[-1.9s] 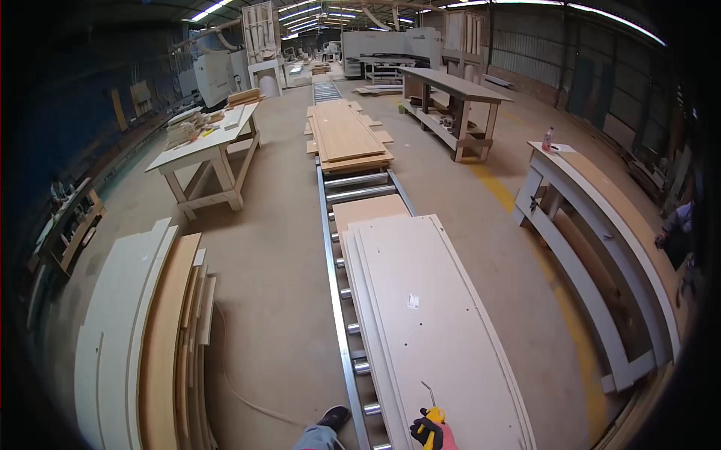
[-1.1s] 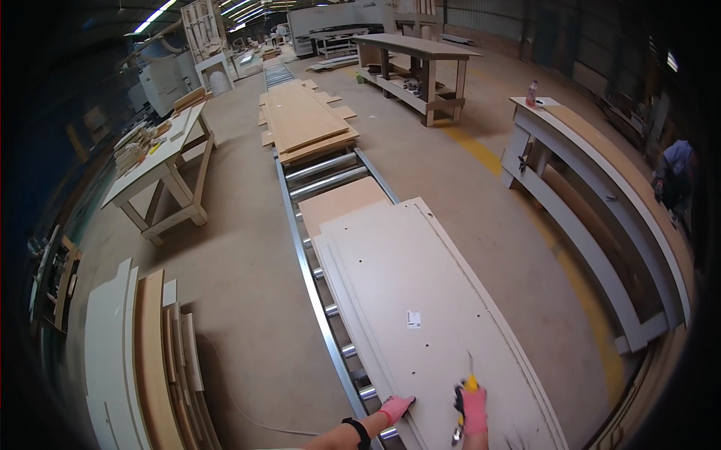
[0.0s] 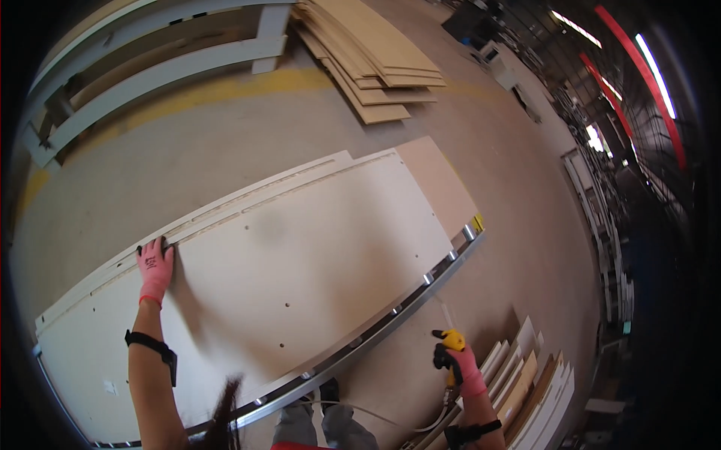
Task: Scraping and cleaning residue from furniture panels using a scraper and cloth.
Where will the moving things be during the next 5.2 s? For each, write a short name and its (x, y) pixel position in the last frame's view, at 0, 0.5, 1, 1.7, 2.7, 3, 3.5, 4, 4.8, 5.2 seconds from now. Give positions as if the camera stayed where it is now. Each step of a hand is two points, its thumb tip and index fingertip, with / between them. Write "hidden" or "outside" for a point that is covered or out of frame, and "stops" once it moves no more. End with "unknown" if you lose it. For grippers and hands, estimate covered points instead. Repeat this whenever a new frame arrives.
yellow air blow gun: (452, 342) (462, 305) (361, 401) (372, 366) (262, 443) outside (141, 438) (419, 275) (394, 340) (270, 436)
long white grooved panel: (259, 287) (278, 287) (262, 314) (238, 346) (122, 318) (94, 323) (85, 315) (177, 255) (213, 229) (198, 243)
left hand: (170, 250)/(160, 238) (168, 280)/(159, 263) (183, 302)/(163, 280) (262, 422)/(266, 405) (106, 321)/(95, 291) (106, 271)/(84, 258) (97, 241)/(93, 242) (95, 276)/(70, 250) (102, 315)/(75, 293) (102, 316)/(73, 295)
right hand: (440, 352)/(435, 334) (449, 309)/(446, 300) (365, 415)/(353, 397) (375, 379)/(365, 373) (271, 439)/(251, 416) outside/(128, 440) (157, 445)/(135, 423) (399, 271)/(393, 272) (374, 334)/(366, 315) (279, 449)/(259, 428)

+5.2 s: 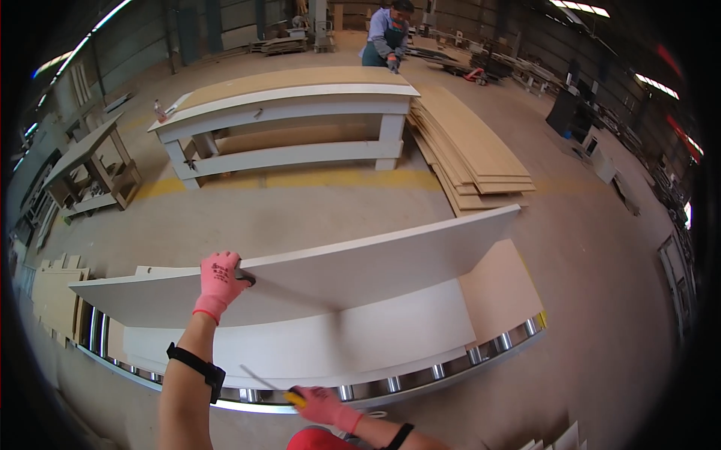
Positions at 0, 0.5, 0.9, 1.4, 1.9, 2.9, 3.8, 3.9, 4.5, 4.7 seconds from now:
yellow air blow gun: (295, 398) (342, 407) (370, 389) (294, 396) hidden hidden hidden hidden hidden hidden
long white grooved panel: (310, 281) (290, 291) (251, 305) (184, 314) (216, 369) (268, 410) (254, 408) (250, 405) (110, 434) hidden
left hand: (248, 281)/(236, 264) (250, 284)/(240, 272) (254, 282)/(244, 268) (244, 303)/(240, 286) (222, 408)/(224, 395) (202, 366)/(198, 362) (196, 378)/(192, 381) (197, 373)/(194, 378) (81, 392)/(82, 406) unknown
right hand: (294, 408)/(292, 392) (345, 414)/(341, 401) (377, 399)/(376, 379) (317, 334)/(308, 326) (309, 397)/(309, 402) outside (302, 399)/(302, 391) (289, 388)/(289, 380) (174, 366)/(171, 360) (156, 369)/(154, 364)

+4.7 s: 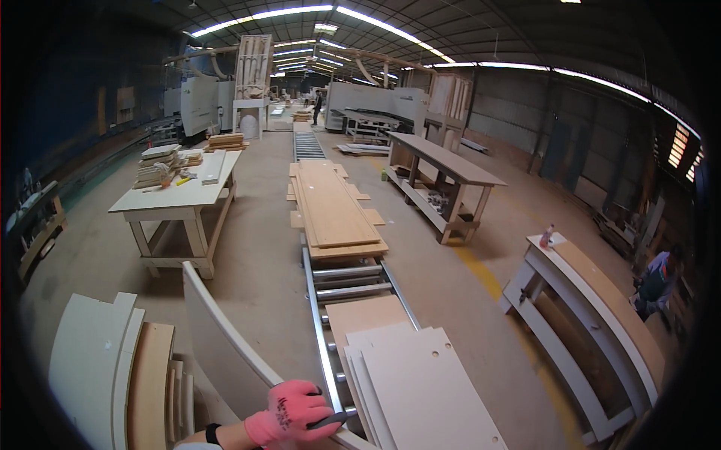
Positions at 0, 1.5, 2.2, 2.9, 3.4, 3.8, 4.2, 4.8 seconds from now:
long white grooved panel: (248, 377) (253, 272) (182, 251) (176, 241) (158, 251) (157, 257) stops
left hand: (334, 419)/(323, 417) (132, 197)/(134, 199) (120, 188)/(118, 191) (136, 181)/(133, 184) (132, 188)/(128, 191) (131, 197)/(128, 201) (133, 197)/(130, 202) (138, 202)/(137, 199)
right hand: (389, 419)/(387, 409) (253, 251)/(249, 254) (200, 232)/(195, 238) (184, 212)/(180, 216) (157, 224)/(158, 227) (146, 232)/(150, 235) (147, 234)/(151, 238) (144, 228)/(142, 234)

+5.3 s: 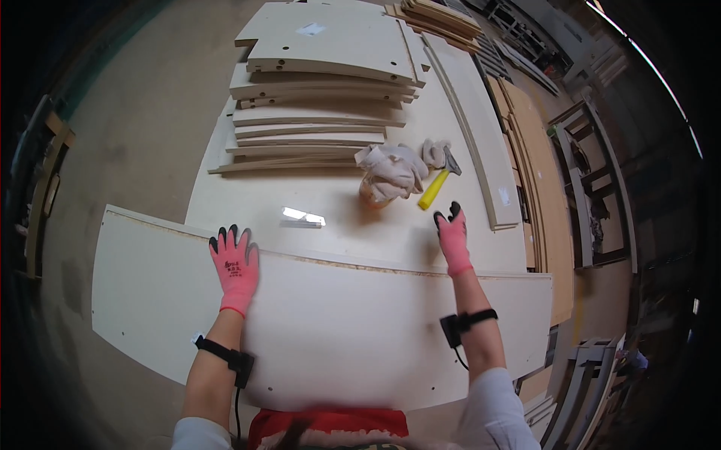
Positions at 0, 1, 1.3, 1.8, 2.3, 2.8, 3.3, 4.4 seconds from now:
yellow-handled scraper: (436, 186) (457, 180) (534, 327) (483, 401) (513, 435) (539, 405) (538, 368) (551, 315)
small off-white cloth: (434, 153) (437, 166) (527, 298) (436, 354) (544, 325) (537, 360) (508, 269) (515, 271)
left hand: (256, 247)/(248, 232) (248, 253)/(243, 237) (242, 235)/(235, 220) (409, 362)/(410, 328) (529, 335)/(535, 315) (519, 361)/(530, 346) (499, 268)/(504, 253) (503, 278)/(507, 262)
right hand: (440, 217)/(458, 207) (439, 186)/(458, 181) (510, 325)/(528, 316) (465, 405)/(481, 395) (510, 436)/(509, 431) (527, 409)/(539, 404) (529, 380)/(534, 371) (547, 328)/(547, 318)

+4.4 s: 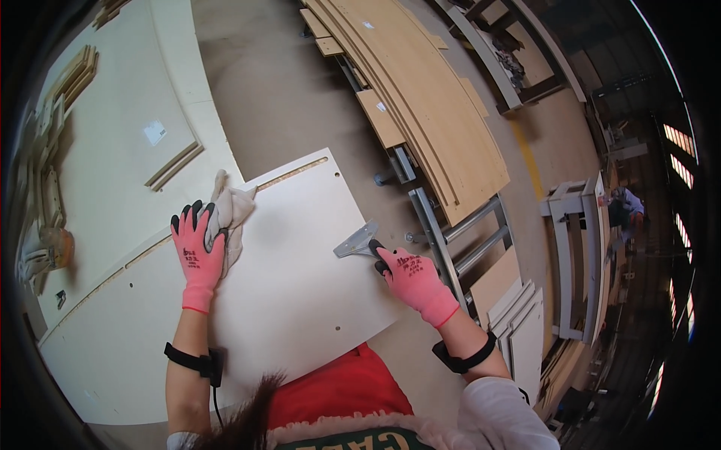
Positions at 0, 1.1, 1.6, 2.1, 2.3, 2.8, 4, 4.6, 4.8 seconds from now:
yellow-handled scraper: (379, 250) (338, 167) (269, 187) (172, 233) (140, 250) (87, 289) (335, 223) (420, 269) (419, 272)
small off-white cloth: (230, 216) (249, 258) (306, 242) (239, 233) (200, 242) (124, 281) (409, 254) (307, 366) (313, 371)
left hand: (220, 236)/(208, 211) (271, 289)/(232, 262) (335, 284)/(323, 260) (265, 272)/(251, 247) (228, 281)/(212, 258) (147, 303)/(133, 291) (404, 280)/(409, 264) (278, 371)/(287, 366) (285, 374)/(298, 368)
right hand: (387, 271)/(383, 251) (358, 173)/(341, 163) (295, 188)/(275, 183) (189, 229)/(177, 227) (152, 245)/(144, 244) (91, 286)/(89, 284) (361, 244)/(327, 216) (445, 261)/(423, 267) (439, 262)/(419, 273)

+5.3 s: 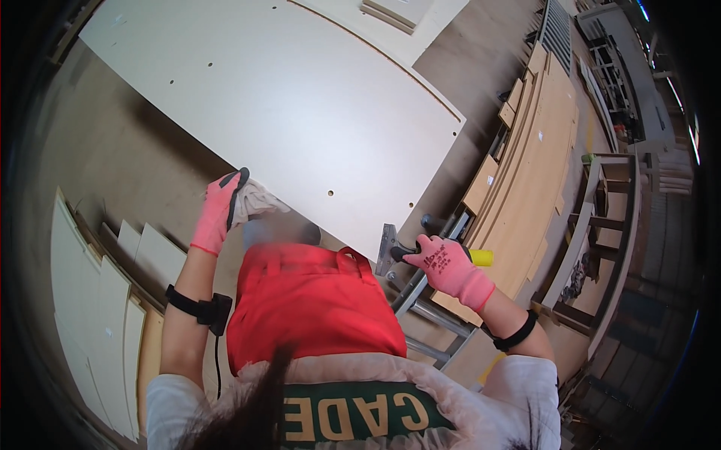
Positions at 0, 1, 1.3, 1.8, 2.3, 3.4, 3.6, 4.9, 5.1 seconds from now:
yellow-handled scraper: (406, 253) (398, 246) (352, 214) (324, 193) (316, 183) (182, 86) (165, 76) (111, 42) (102, 38)
small off-white cloth: (257, 201) (261, 201) (262, 199) (235, 247) (399, 239) (242, 107) (223, 90) (130, 55) (120, 50)
left hand: (239, 174)/(247, 175) (243, 173)/(249, 175) (240, 175)/(247, 174) (224, 263)/(218, 236) (396, 245)/(407, 239) (246, 118)/(244, 96) (225, 98)/(224, 76) (141, 47)/(146, 38) (129, 42)/(133, 34)
right hand: (430, 268)/(407, 259) (422, 260)/(400, 250) (375, 229)/(357, 218) (341, 206)/(325, 196) (333, 198)/(316, 185) (189, 85)/(186, 86) (170, 74)/(169, 76) (112, 40)/(112, 44) (104, 36)/(104, 39)

